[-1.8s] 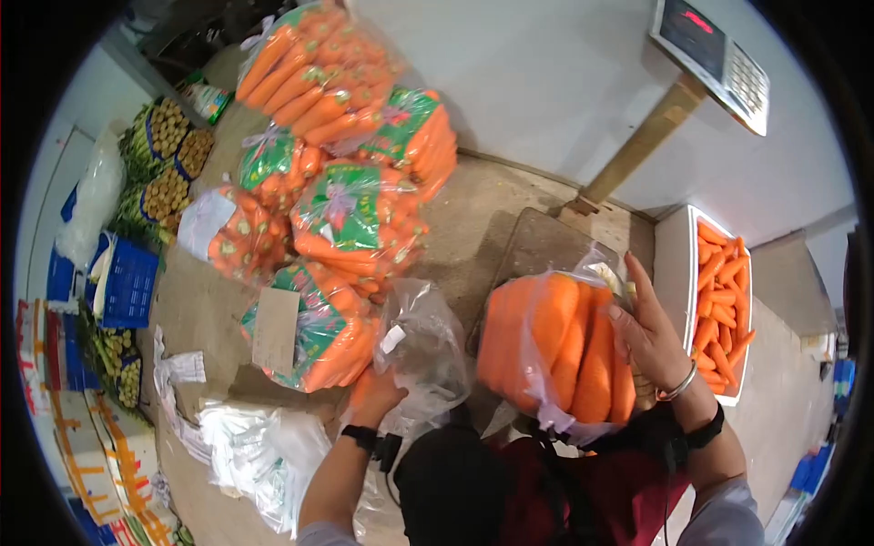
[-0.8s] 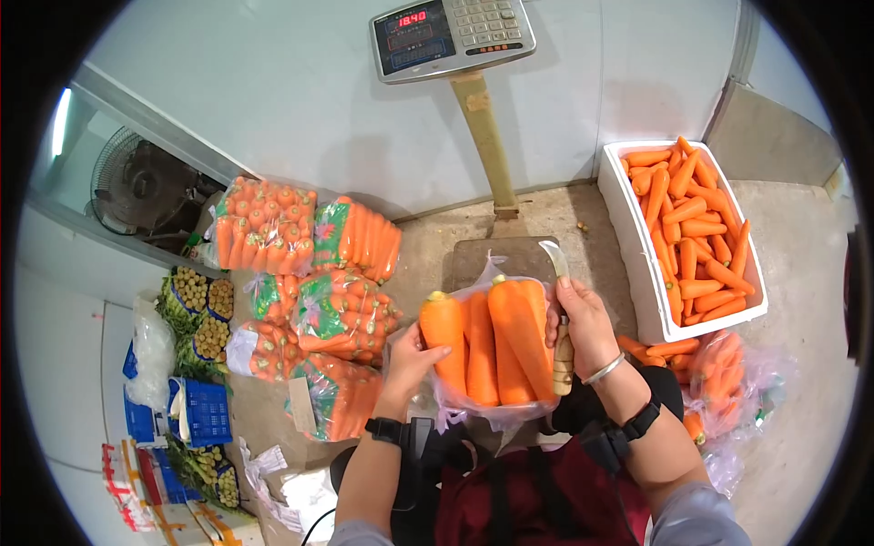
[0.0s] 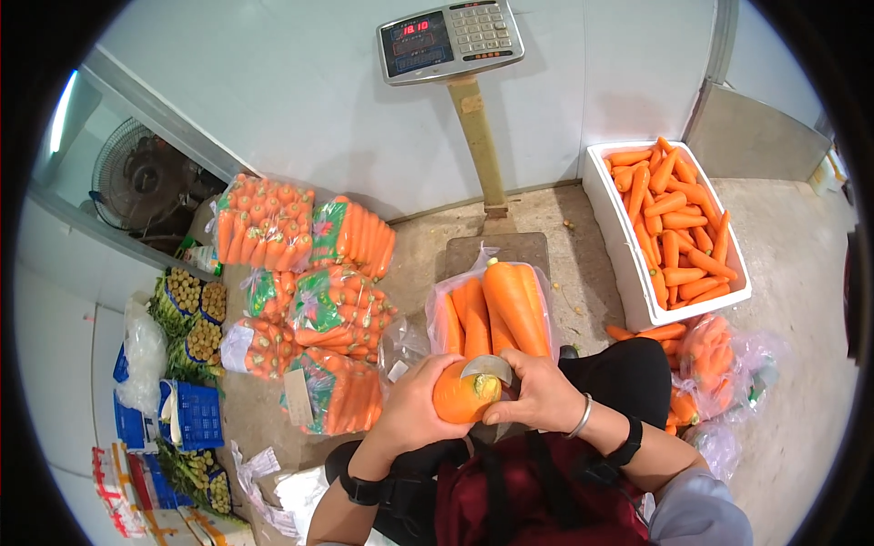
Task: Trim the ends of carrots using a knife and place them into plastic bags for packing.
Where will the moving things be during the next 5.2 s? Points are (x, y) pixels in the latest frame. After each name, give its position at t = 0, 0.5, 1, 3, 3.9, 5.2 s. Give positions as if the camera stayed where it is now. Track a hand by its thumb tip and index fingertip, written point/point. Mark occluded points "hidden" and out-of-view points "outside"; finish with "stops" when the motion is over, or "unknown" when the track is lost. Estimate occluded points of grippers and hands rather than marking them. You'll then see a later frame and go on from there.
curved knife with wooden handle: (500, 373) (502, 409) (545, 455) hidden hidden (408, 274)
large carrot: (462, 393) (469, 415) (485, 427) (401, 416) (399, 374) (400, 359)
clear plastic bag with white label: (403, 349) (403, 349) (403, 349) (403, 349) (403, 349) (392, 334)
left hand: (471, 420)/(459, 360) (475, 429)/(464, 384) (496, 441)/(503, 396) (335, 408)/(355, 385) (410, 370)/(392, 366) (408, 383)/(400, 377)
right hand: (481, 426)/(497, 378) (486, 428)/(494, 418) (527, 425)/(513, 449) (660, 455)/(658, 455) (510, 214)/(515, 202) (382, 266)/(384, 270)

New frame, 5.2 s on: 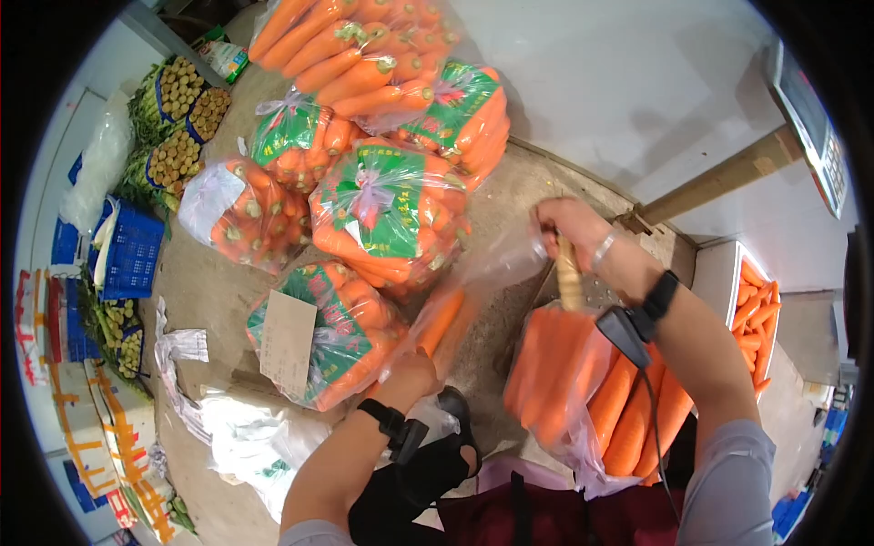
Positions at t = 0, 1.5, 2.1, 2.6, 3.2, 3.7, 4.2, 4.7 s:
curved knife with wooden handle: (564, 259) (683, 410) (715, 406) (673, 467) (708, 522) outside outside hidden
large carrot: hidden (630, 370) (592, 380) (576, 433) (684, 509) outside (714, 512) (586, 311)
clear plastic bag with white label: (457, 300) (439, 322) stops
left hand: (440, 368)/(427, 350) (653, 398)/(643, 372) (619, 396)/(603, 360) (581, 433)/(584, 421) (715, 515)/(716, 505) outside outside/(754, 524) (631, 346)/(626, 316)
right hand: (528, 219)/(527, 226) (709, 380)/(693, 383) (734, 388)/(718, 393) (679, 458)/(664, 464) outside/(692, 518) outside outside (766, 398)/(765, 379)

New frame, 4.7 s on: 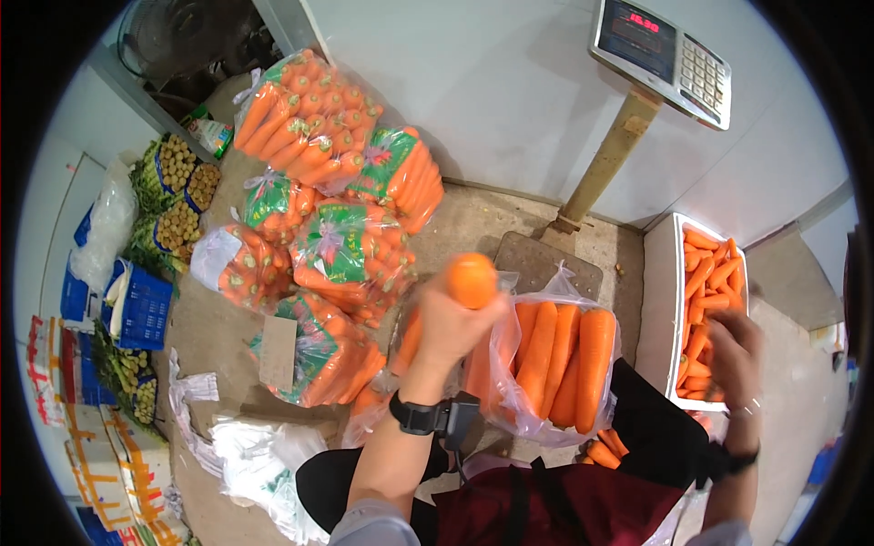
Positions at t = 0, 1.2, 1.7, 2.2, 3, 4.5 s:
curved knife with wooden handle: hidden (448, 316) (424, 298) (512, 265) (679, 389) hidden
large carrot: (471, 281) (407, 328) (392, 335) (396, 348) hidden hidden
large carrot: (594, 366) (594, 366) (594, 366) (591, 360) (587, 352) (612, 471)
clear plastic bag with white label: (414, 334) (424, 328) (413, 322) (415, 341) (437, 339) (437, 339)
left hand: (500, 294)/(486, 272) (389, 372)/(390, 370) (380, 369)/(373, 357) (390, 377)/(382, 373) (589, 385)/(561, 361) (570, 512)/(582, 467)
right hand: (710, 331)/(706, 314) (410, 302)/(424, 288) (397, 295)/(406, 289) (482, 235)/(478, 232) (704, 346)/(675, 351) (698, 517)/(670, 532)

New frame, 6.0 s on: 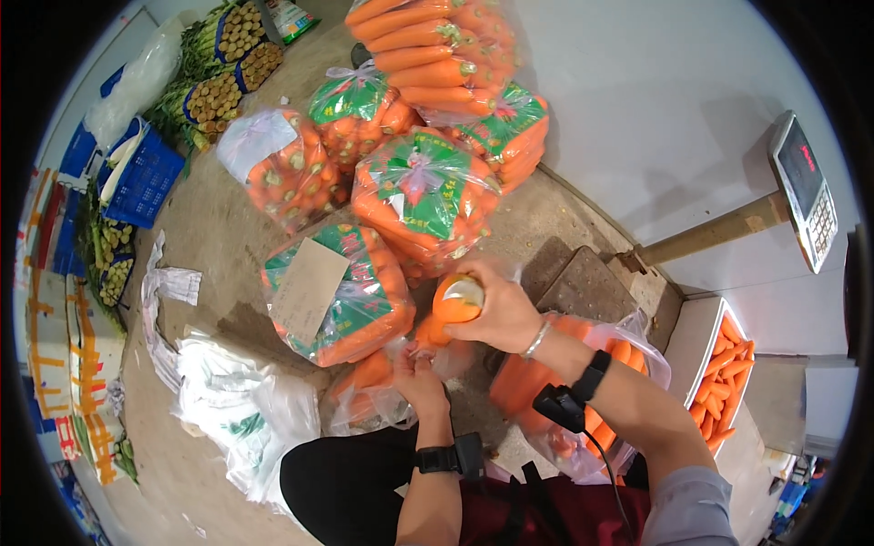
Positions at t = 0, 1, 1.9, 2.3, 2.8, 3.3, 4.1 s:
curved knife with wooden handle: (471, 298) (603, 288) (695, 470) (690, 475) (661, 487) (658, 511) outside
large carrot: (455, 306) (455, 335) stops
large carrot: (613, 397) (613, 397) (613, 397) (613, 393) (626, 456) (649, 497) outside
clear plastic bag with white label: (445, 341) (469, 308) (468, 315) stops
left hand: (428, 358)/(419, 343) (441, 353)/(402, 330) (588, 366)/(579, 331) (600, 388)/(597, 358) (583, 398)/(582, 401) (614, 448)/(612, 447) outside
right hand: (452, 328)/(462, 271) (554, 241)/(566, 222) (725, 436)/(716, 431) (729, 440)/(711, 434) (663, 493)/(653, 460) (659, 526)/(646, 498) outside

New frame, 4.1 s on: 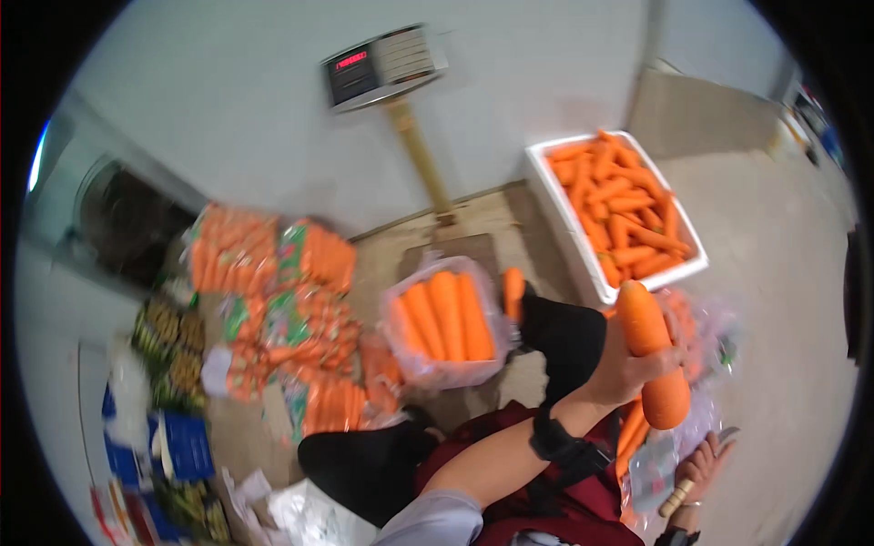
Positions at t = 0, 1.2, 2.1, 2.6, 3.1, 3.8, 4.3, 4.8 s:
curved knife with wooden handle: (694, 478) (414, 411) hidden hidden (463, 370) (520, 424) (623, 440) (667, 451)
large carrot: (653, 355) (390, 465) hidden hidden hidden hidden hidden hidden
large carrot: (513, 293) (513, 293) (513, 293) (506, 281) (380, 367) (469, 443) (593, 456) (649, 457)
clear plastic bag: hidden (378, 465) (380, 439) stops
left hand: (674, 353)/(668, 329) (396, 459)/(387, 457) (320, 434)/(303, 426) (305, 431)/(287, 423) (417, 415)/(413, 365) (466, 464)/(447, 423) (564, 462)/(577, 428) (607, 473)/(616, 441)
right hand: (735, 438)/(719, 450) (390, 419)/(397, 415) (519, 247)/(530, 257) (502, 279)/(515, 278) (412, 352)/(411, 336) (507, 453)/(501, 420) (606, 489)/(604, 439) (661, 456)/(631, 472)

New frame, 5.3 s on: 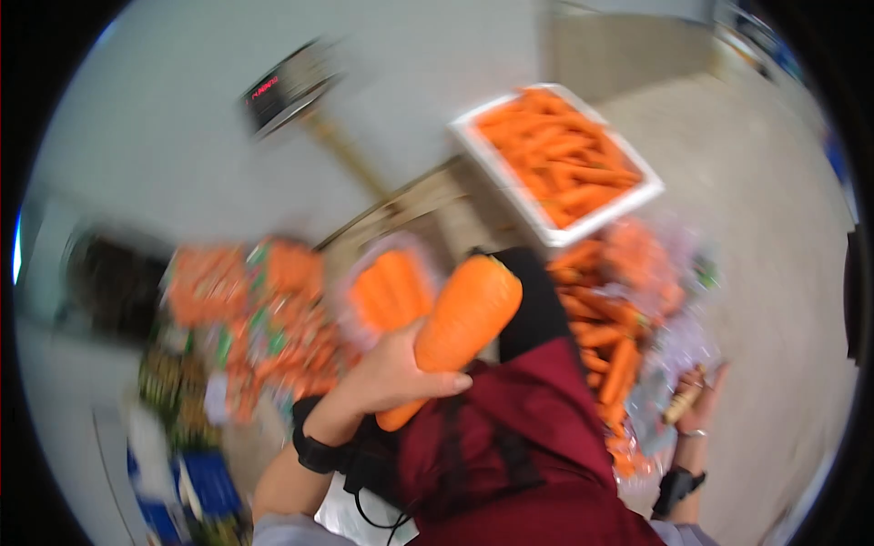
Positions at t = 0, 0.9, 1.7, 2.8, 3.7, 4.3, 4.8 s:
curved knife with wooden handle: (687, 393) (464, 347) (467, 343) (452, 301) (461, 299) (468, 298) hidden
large carrot: (457, 328) (399, 459) hidden hidden hidden hidden hidden
large carrot: (385, 291) (385, 291) (392, 302) (415, 340) (542, 386) (266, 419) (346, 390)
left hand: (470, 383)/(463, 333) (389, 446)/(384, 446) (397, 283)/(380, 284) (423, 380)/(419, 321) (559, 405)/(570, 365) (266, 414)/(261, 396) (347, 385)/(347, 373)
right hand: (724, 362)/(703, 368) (435, 298)/(429, 304) (449, 338)/(454, 340) (442, 342)/(456, 321) (657, 382)/(633, 402) (446, 253)/(437, 260) (346, 329)/(345, 324)

